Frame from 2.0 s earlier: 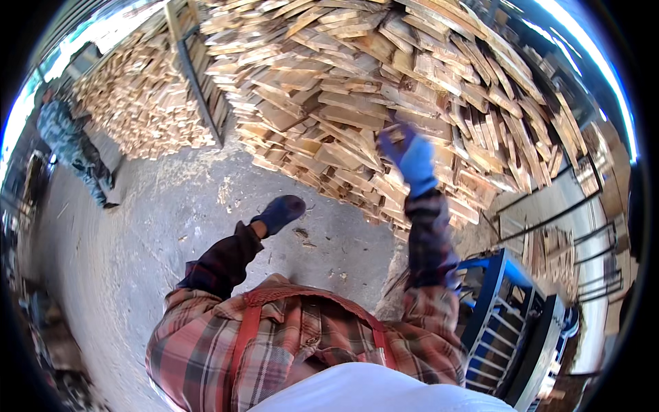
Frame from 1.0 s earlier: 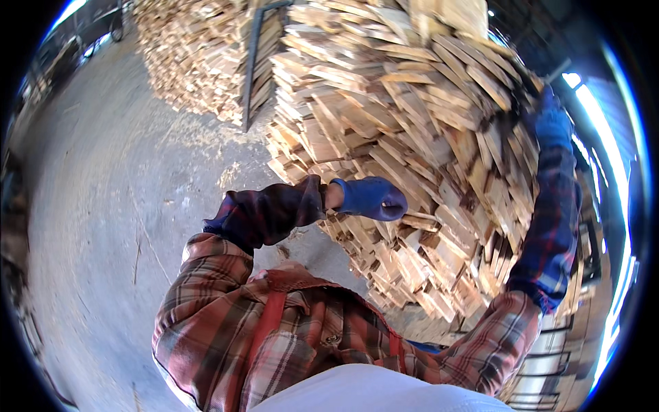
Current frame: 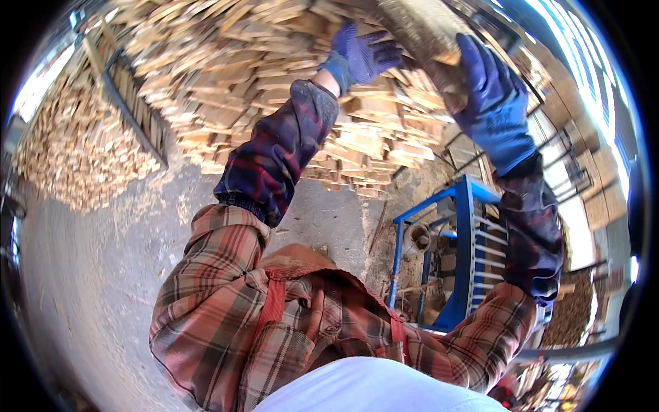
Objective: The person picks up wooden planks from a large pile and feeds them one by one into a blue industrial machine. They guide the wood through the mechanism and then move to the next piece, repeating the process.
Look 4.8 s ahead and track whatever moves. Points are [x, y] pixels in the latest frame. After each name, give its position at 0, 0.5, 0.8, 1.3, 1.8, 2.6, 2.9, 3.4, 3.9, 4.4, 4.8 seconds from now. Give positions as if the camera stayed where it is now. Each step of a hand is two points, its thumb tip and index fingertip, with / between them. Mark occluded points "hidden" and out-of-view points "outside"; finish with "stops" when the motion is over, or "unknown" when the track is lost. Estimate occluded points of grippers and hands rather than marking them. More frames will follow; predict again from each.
wide rough tapered plank: [422, 31] [460, 154] [473, 177] [534, 205] [526, 235] [483, 294] [509, 293] [462, 305] [468, 255] [468, 238] [476, 237]
left hand: [353, 17]/[387, 35] [473, 79]/[477, 88] [498, 138]/[498, 146] [546, 169]/[541, 176] [517, 231]/[523, 219] [501, 282]/[499, 282] [510, 279]/[513, 279] [437, 293]/[429, 294] [445, 233]/[439, 234] [449, 208]/[446, 207] [465, 212]/[462, 211]
right hand: [450, 78]/[460, 33] [496, 254]/[516, 239] [500, 256]/[511, 242] [520, 229]/[533, 226] [520, 258]/[513, 263] [451, 313]/[450, 311] [527, 313]/[551, 304] [461, 334]/[450, 339] [475, 274]/[473, 276] [443, 258]/[467, 257] [453, 257]/[473, 255]

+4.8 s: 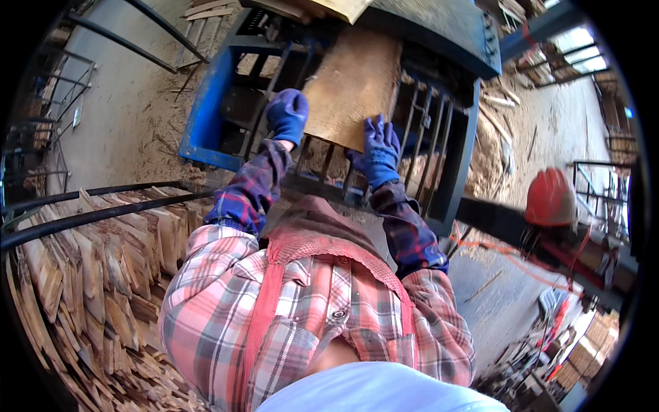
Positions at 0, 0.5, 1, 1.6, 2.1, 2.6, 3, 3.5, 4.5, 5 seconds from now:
wide rough tapered plank: [352, 88] [351, 53] hidden hidden hidden hidden hidden hidden hidden hidden
smooth yellow plank: [342, 8] outside [398, 89] [320, 104] [332, 84] [333, 63] hidden hidden hidden hidden
bark-edged plank with pale center: hidden [314, 5] [314, 5] [314, 5] [314, 5] outside [377, 92] [313, 129] hidden hidden
plank with reddish bark edges: hidden hidden hidden hidden hidden hidden [290, 3] [323, 11] [385, 34] outside
left hand: [302, 95]/[299, 97] outside [350, 101]/[346, 104] [274, 118]/[272, 113] [296, 98]/[290, 91] [290, 9]/outside [332, 101]/[326, 94] [269, 138]/[268, 133] [350, 121]/[351, 74] outside
right hand: [349, 152]/[370, 121] [372, 7]/[368, 12] [404, 150]/[396, 145] [313, 182]/[336, 148] [332, 147]/[347, 117] [350, 26]/[345, 30] [391, 166]/[381, 160] [326, 193]/[346, 162] [405, 81]/[382, 87] outside

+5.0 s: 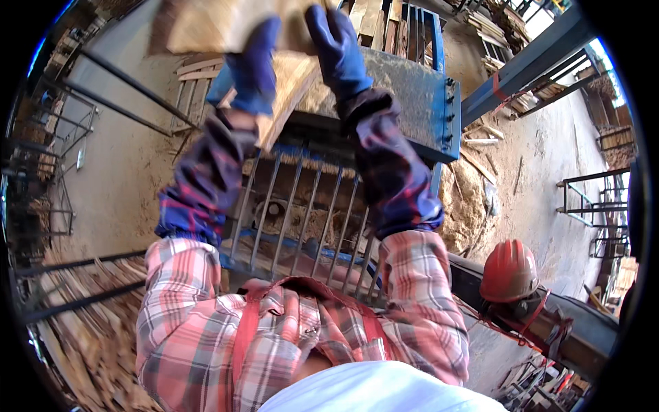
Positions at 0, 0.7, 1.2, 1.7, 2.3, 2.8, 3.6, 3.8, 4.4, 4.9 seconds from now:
plank with reddish bark edges: [242, 23] [220, 7] outside [338, 219] [254, 194] [261, 178] hidden hidden hidden hidden
light knotted plank: [287, 91] [287, 91] [287, 91] [287, 91] [287, 91] [287, 91] [272, 186] [274, 261] [250, 269] [244, 233]
left hand: [281, 34]/[268, 17] outside outside [290, 267]/[305, 262] [217, 220]/[219, 210] [233, 200]/[227, 192] [256, 248]/[273, 243] [244, 251]/[254, 248] [232, 250]/[231, 235] [224, 231]/[220, 225]
right hand: [316, 28]/[317, 16] [419, 123]/[433, 108] [410, 125]/[425, 117] [350, 269]/[348, 252] [252, 267]/[265, 239] [263, 238]/[270, 213] [306, 207]/[303, 199] [308, 275]/[306, 263] [268, 298]/[280, 275] [259, 280]/[265, 261]

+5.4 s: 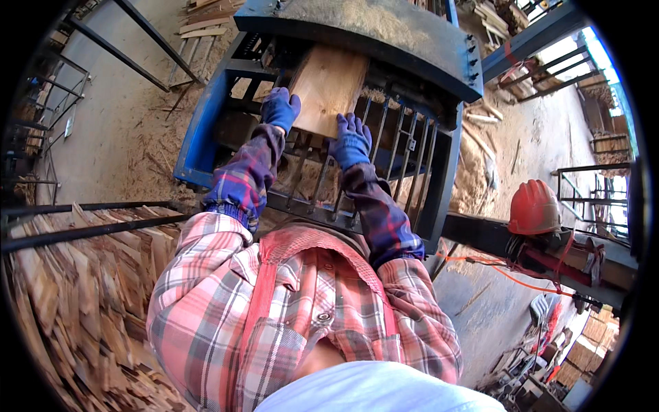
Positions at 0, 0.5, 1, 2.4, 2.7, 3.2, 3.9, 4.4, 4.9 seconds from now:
light knotted plank: [327, 91] [341, 75] hidden hidden hidden hidden hidden hidden hidden
wide pale plank: hidden hidden hidden hidden hidden outside [309, 79] [337, 45] [326, 40]
left hand: [295, 95]/[287, 97] [237, 247]/[239, 245] [226, 330]/[226, 325] unknown
right hand: [326, 141]/[339, 120] [256, 271]/[256, 255] [245, 336]/[231, 322] unknown

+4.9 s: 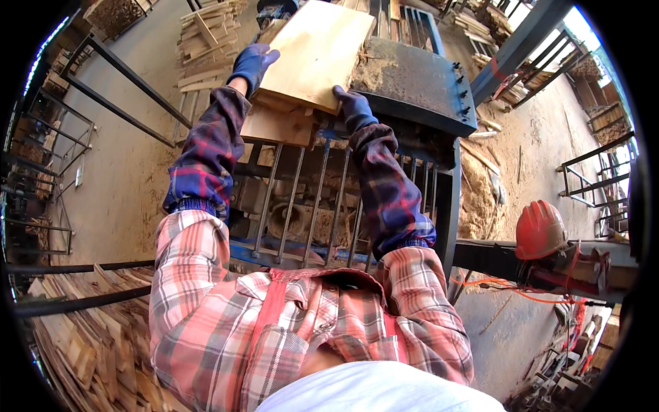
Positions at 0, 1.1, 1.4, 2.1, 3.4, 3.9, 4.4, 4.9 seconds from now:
wide pale plank: [314, 54] [313, 149] [305, 141] [345, 133] hidden hidden hidden hidden
orange-streaked plank: hidden hidden hidden [336, 57] [362, 149] [335, 142] [351, 125] hidden
narrow bark-edged plank: hidden hidden hidden [307, 75] [307, 75] [307, 75] [307, 75] [332, 53]
left hand: [283, 56]/[278, 51] [260, 163]/[259, 159] [249, 149]/[250, 147] [300, 101]/[299, 93] [319, 174]/[313, 163] [297, 160]/[289, 154] [326, 138]/[320, 127] [317, 86]/[308, 77]
right hand: [342, 86]/[340, 97] [332, 196]/[340, 183] [308, 212]/[326, 182] [362, 125]/[364, 118] [359, 192]/[356, 195] [315, 212]/[330, 183] [343, 180]/[355, 155] [361, 84]/[354, 87]

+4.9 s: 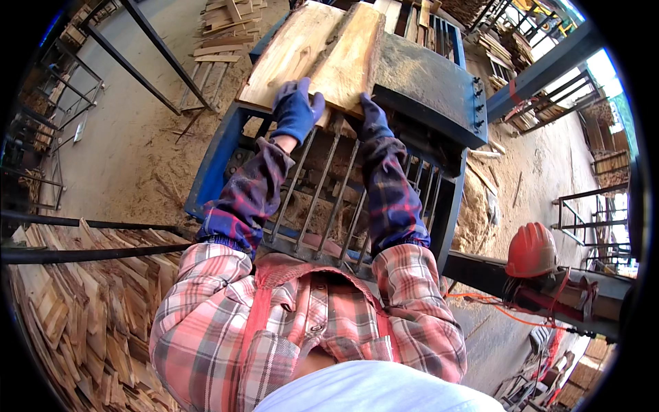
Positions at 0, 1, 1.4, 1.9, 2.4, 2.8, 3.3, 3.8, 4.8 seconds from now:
narrow bark-edged plank: [348, 59] [307, 160] [319, 150] [331, 137] hidden hidden hidden hidden hidden
wide pinkish knotted plank: [288, 54] [288, 54] [288, 54] [314, 69] [396, 143] [359, 173] [310, 157] [332, 144] hidden
left hand: [324, 94]/[315, 85] [272, 169]/[269, 160] [291, 162]/[286, 158] [296, 96]/[304, 93] [323, 151]/[341, 159] [304, 177]/[298, 166] [262, 161]/[260, 155] [291, 140]/[284, 139] [246, 278]/[243, 277]
right hand: [368, 96]/[360, 99] [293, 224]/[319, 193] [307, 213]/[323, 183] [349, 143]/[356, 136] [415, 191]/[409, 187] [372, 219]/[367, 213] [302, 230]/[328, 194] [331, 200]/[350, 170] [268, 311]/[258, 297]

